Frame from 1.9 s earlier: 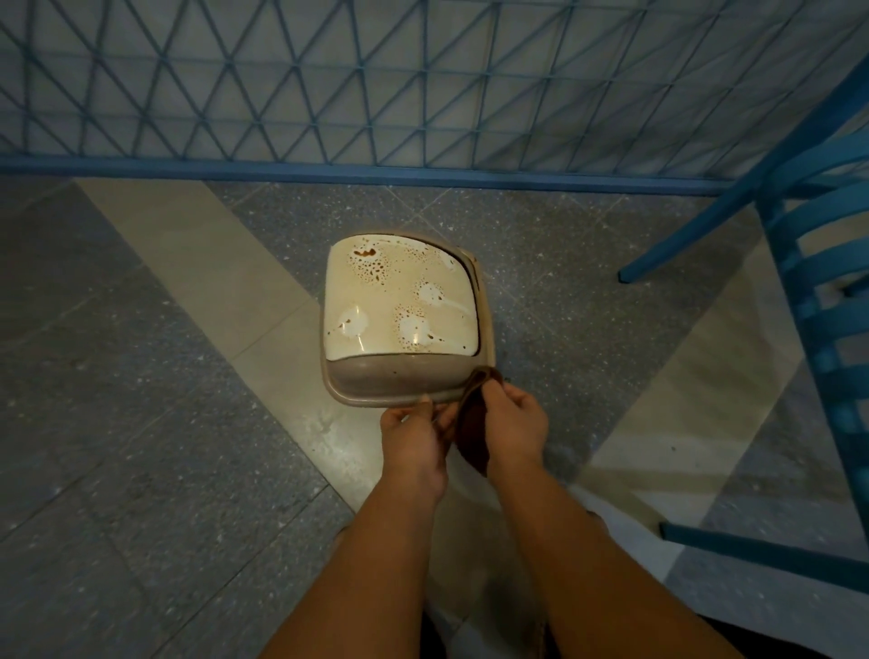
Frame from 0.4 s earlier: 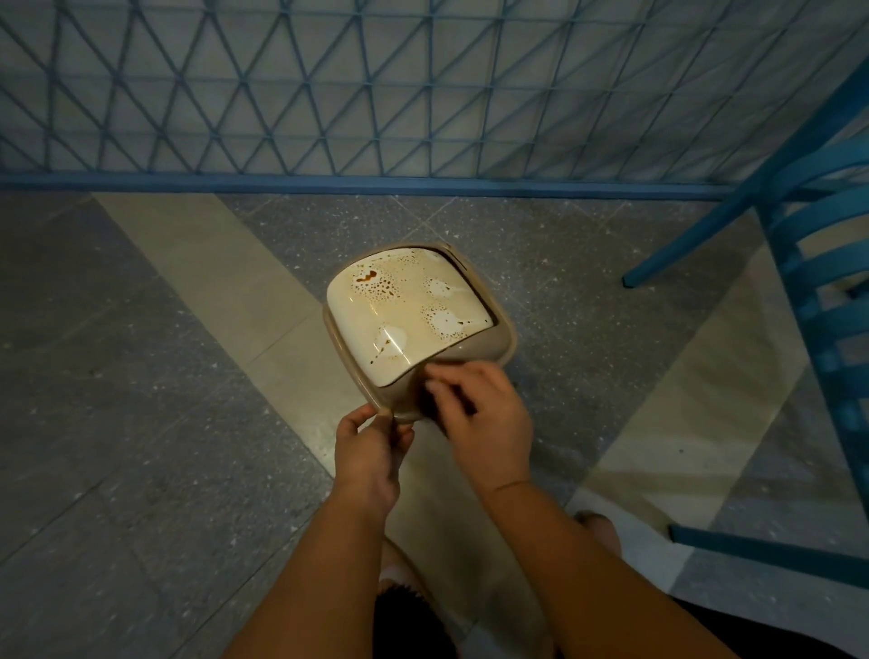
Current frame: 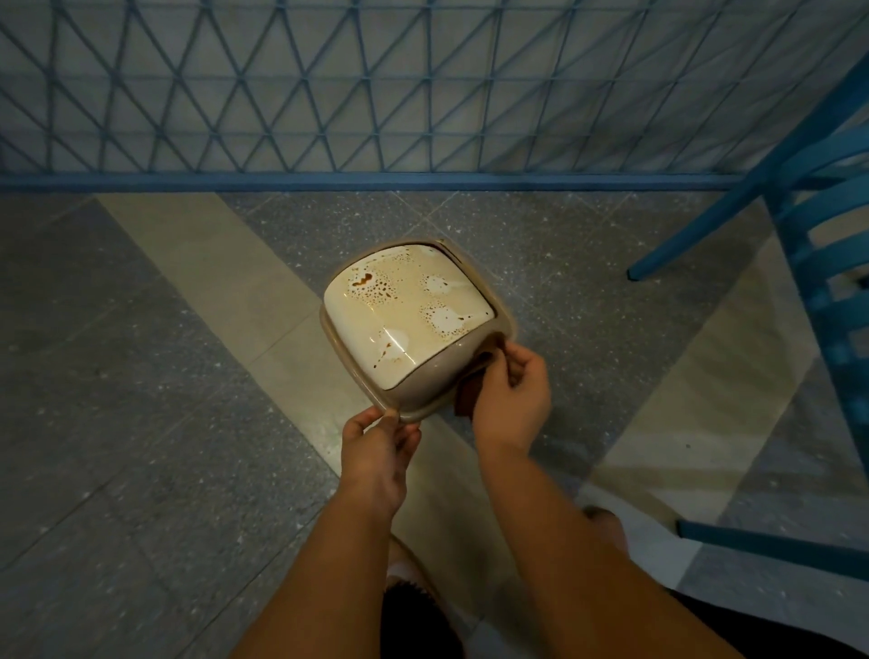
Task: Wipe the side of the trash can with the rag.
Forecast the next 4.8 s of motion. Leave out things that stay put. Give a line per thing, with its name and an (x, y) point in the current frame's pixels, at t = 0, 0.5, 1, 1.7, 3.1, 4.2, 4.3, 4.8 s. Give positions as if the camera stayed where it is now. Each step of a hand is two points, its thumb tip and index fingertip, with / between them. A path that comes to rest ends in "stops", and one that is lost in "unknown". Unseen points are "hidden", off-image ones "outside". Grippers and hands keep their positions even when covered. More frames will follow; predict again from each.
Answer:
dark brown rag: (471, 386) (491, 388) (436, 461) (445, 357) (480, 414) (456, 428) (472, 413) (473, 416)
left hand: (398, 413)/(387, 407) (406, 414)/(393, 408) (401, 411)/(389, 403) (426, 403)/(390, 399) (425, 400)/(403, 392) (409, 409)/(385, 400) (406, 411)/(383, 400) (399, 410)/(381, 400)
right hand: (496, 354)/(500, 344) (507, 353)/(505, 345) (446, 433)/(439, 422) (441, 349)/(442, 328) (482, 381)/(485, 368) (455, 401)/(451, 389) (472, 390)/(466, 380) (471, 393)/(465, 383)

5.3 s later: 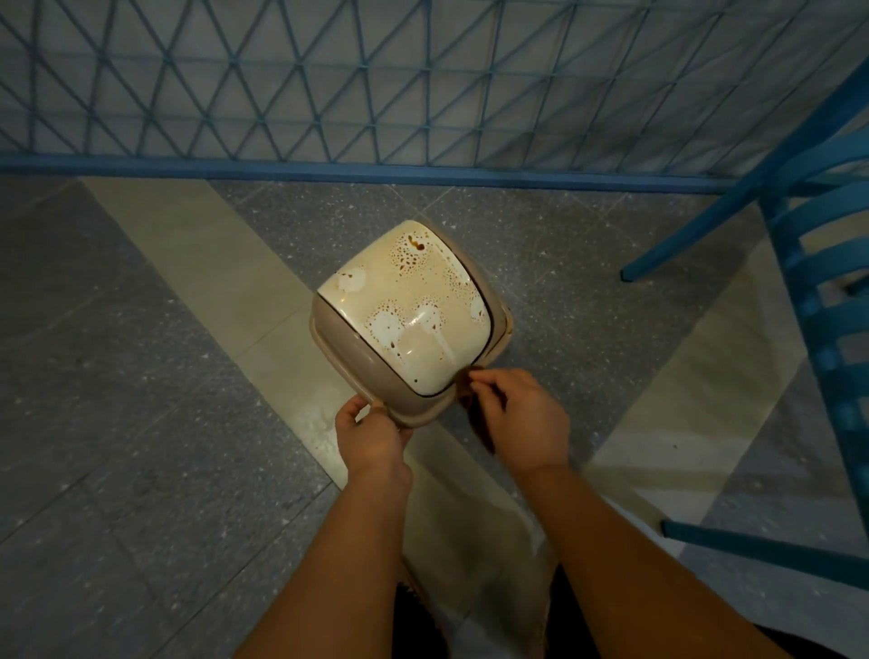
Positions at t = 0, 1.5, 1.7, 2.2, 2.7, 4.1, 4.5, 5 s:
brown trash can with cream swing lid: (409, 321) (396, 315) (400, 315) (387, 319) (386, 321) (394, 316) stops
dark brown rag: (475, 410) (482, 378) (476, 384) (507, 396) (479, 384) (478, 378) (449, 443) (484, 359)
left hand: (386, 403)/(368, 391) (414, 405)/(400, 394) (415, 404)/(409, 390) (379, 404)/(360, 400) (421, 392)/(398, 390) (392, 395)/(384, 392) (396, 394)/(387, 390) (387, 392)/(384, 391)
right hand: (478, 384)/(472, 374) (484, 358)/(481, 355) (473, 368)/(471, 363) (522, 361)/(518, 354) (493, 343)/(497, 344) (479, 332)/(482, 344) (448, 403)/(453, 401) (481, 313)/(483, 318)

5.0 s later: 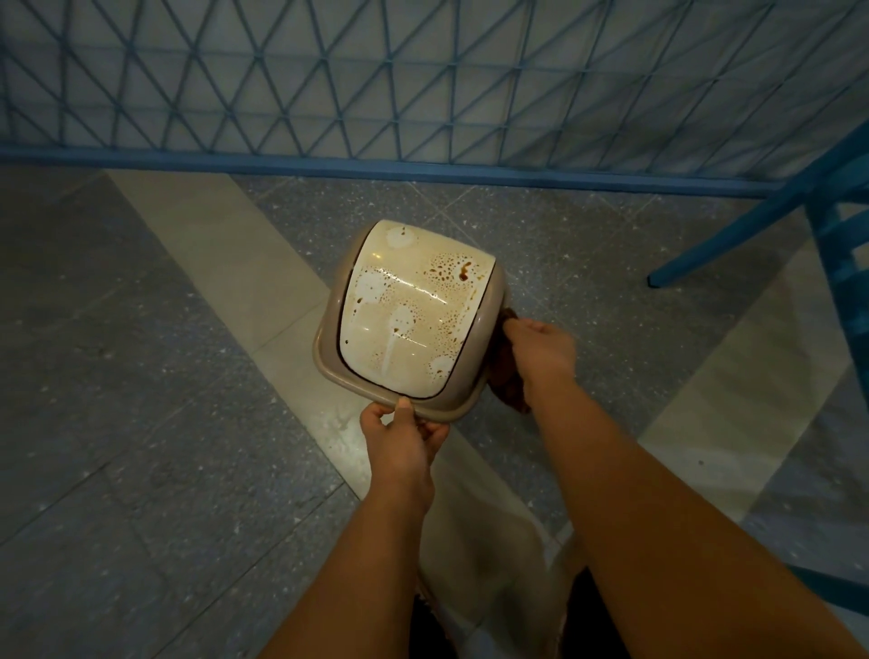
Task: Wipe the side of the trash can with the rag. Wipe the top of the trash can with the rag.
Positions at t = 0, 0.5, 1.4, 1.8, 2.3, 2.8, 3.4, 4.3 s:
brown trash can with cream swing lid: (413, 317) (415, 319) (402, 319) (431, 313) (453, 318) (448, 321) (441, 325) (449, 316)
dark brown rag: (505, 367) (453, 476) (487, 376) (489, 417) (497, 439) (486, 442) (481, 373) (458, 382)
left hand: (404, 398)/(401, 397) (411, 403)/(409, 402) (401, 414)/(393, 403) (385, 398)/(391, 396) (423, 409)/(410, 399) (427, 413)/(415, 402) (411, 418)/(405, 409) (428, 420)/(420, 405)
right hand: (504, 320)/(506, 324) (456, 437)/(463, 435) (496, 331)/(497, 329) (504, 372)/(499, 385) (519, 393)/(511, 398) (508, 400)/(503, 401) (489, 361)/(493, 339) (438, 414)/(424, 399)

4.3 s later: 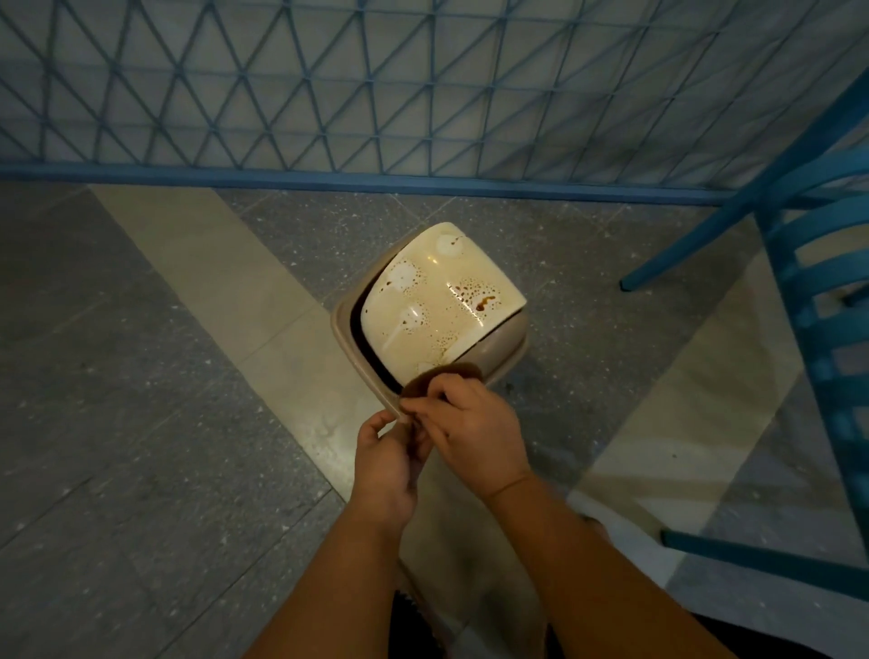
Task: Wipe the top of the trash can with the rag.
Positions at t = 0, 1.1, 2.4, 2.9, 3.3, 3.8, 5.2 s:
brown trash can with cream swing lid: (430, 319) (423, 338) (417, 363) (419, 378) (420, 374) (420, 372) (418, 348)
dark brown rag: (440, 380) (479, 428) (487, 348) (473, 366) (495, 341) (492, 342) (491, 374)
left hand: (413, 419)/(405, 405) (410, 434)/(407, 427) (336, 431)/(343, 398) (320, 394)/(338, 363) (318, 364)/(308, 342) (399, 431)/(390, 404) (391, 367)/(383, 334)
right hand: (421, 411)/(407, 398) (505, 389)/(502, 373) (496, 333)/(486, 318) (476, 376)/(469, 356) (498, 337)/(492, 319) (493, 334)/(488, 320) (502, 359)/(504, 339)

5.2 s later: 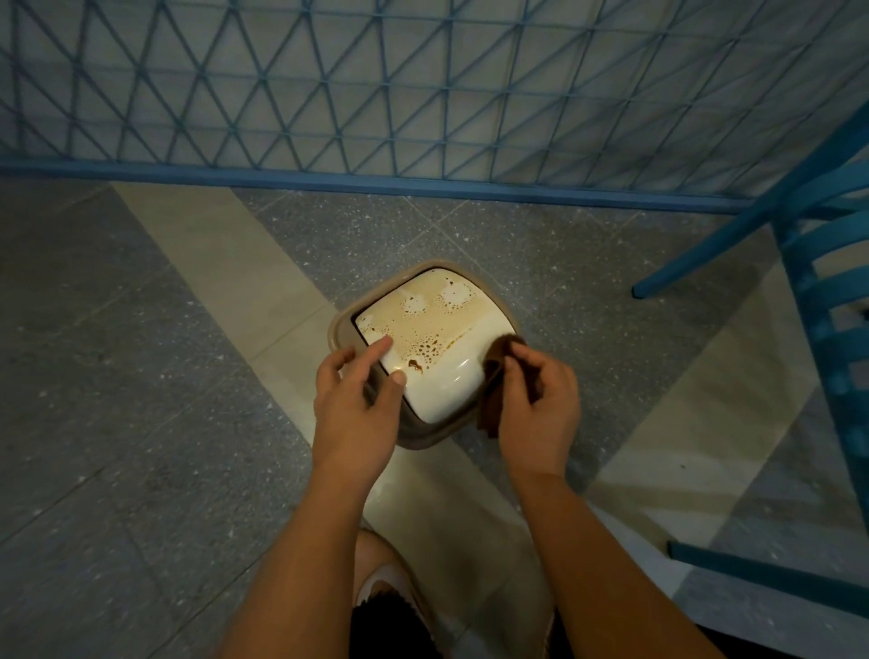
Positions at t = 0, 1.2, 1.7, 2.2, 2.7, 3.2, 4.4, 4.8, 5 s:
dark brown rag: (498, 378) (500, 344) (418, 368) (427, 361) (428, 367) (447, 342) (396, 362) (441, 386) (477, 374)
left hand: (398, 368)/(391, 335) (423, 383)/(391, 331) (417, 394)/(391, 334) (421, 391)/(382, 324) (417, 395)/(382, 326) (419, 401)/(384, 326) (403, 400)/(383, 325) (419, 400)/(387, 322) (421, 400)/(387, 323)
right hand: (509, 363)/(512, 344) (488, 345)/(504, 318) (421, 390)/(414, 361) (429, 383)/(417, 356) (433, 379)/(421, 359) (453, 351)/(437, 335) (395, 410)/(382, 367) (443, 390)/(435, 367) (481, 373)/(471, 352)

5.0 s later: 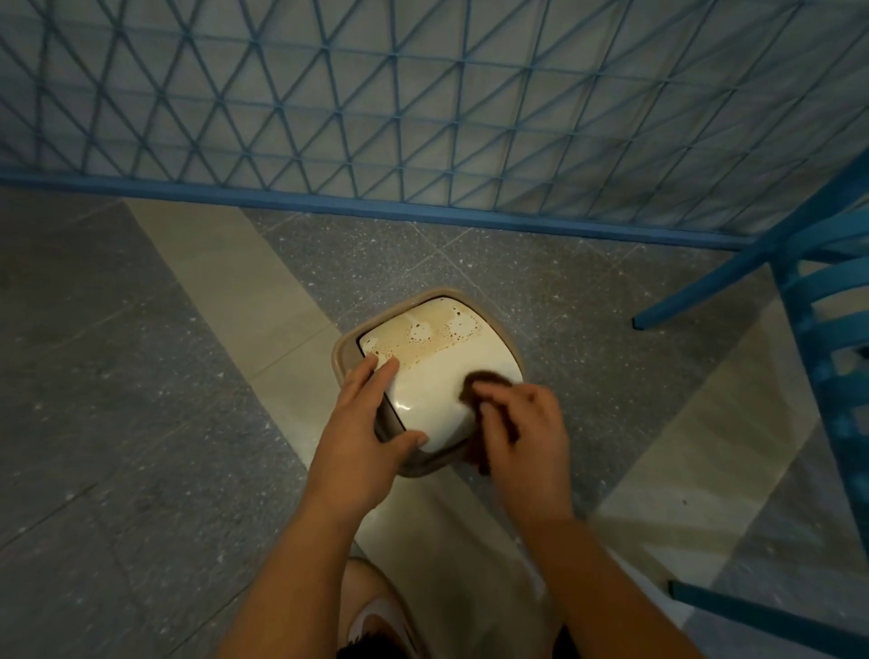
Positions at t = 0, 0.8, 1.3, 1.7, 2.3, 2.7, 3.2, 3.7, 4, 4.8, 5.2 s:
brown trash can with cream swing lid: (429, 379) (400, 378) (393, 375) (385, 377) (412, 395) (415, 394) (417, 394) (414, 394) (404, 393) stops
dark brown rag: (482, 406) (469, 413) (422, 399) (450, 345) (442, 442) (435, 454) (447, 460) (425, 429) (452, 387) (371, 351) (401, 370)
left hand: (424, 431)/(393, 352) (402, 394)/(356, 333) (413, 409)/(376, 339) (419, 405)/(378, 338) (420, 425)/(375, 337) (419, 425)/(375, 336) (422, 426)/(377, 336) (418, 426)/(376, 337) (424, 427)/(375, 337) (417, 426)/(345, 328) (417, 424)/(357, 331)
right hand: (485, 406)/(476, 384) (475, 404)/(462, 380) (430, 404)/(417, 392) (445, 315)/(433, 311) (449, 436)/(436, 412) (445, 444)/(432, 418) (456, 446)/(442, 422) (419, 415)/(410, 397) (452, 373)/(444, 360) (365, 344)/(357, 340) (406, 368)/(397, 359)

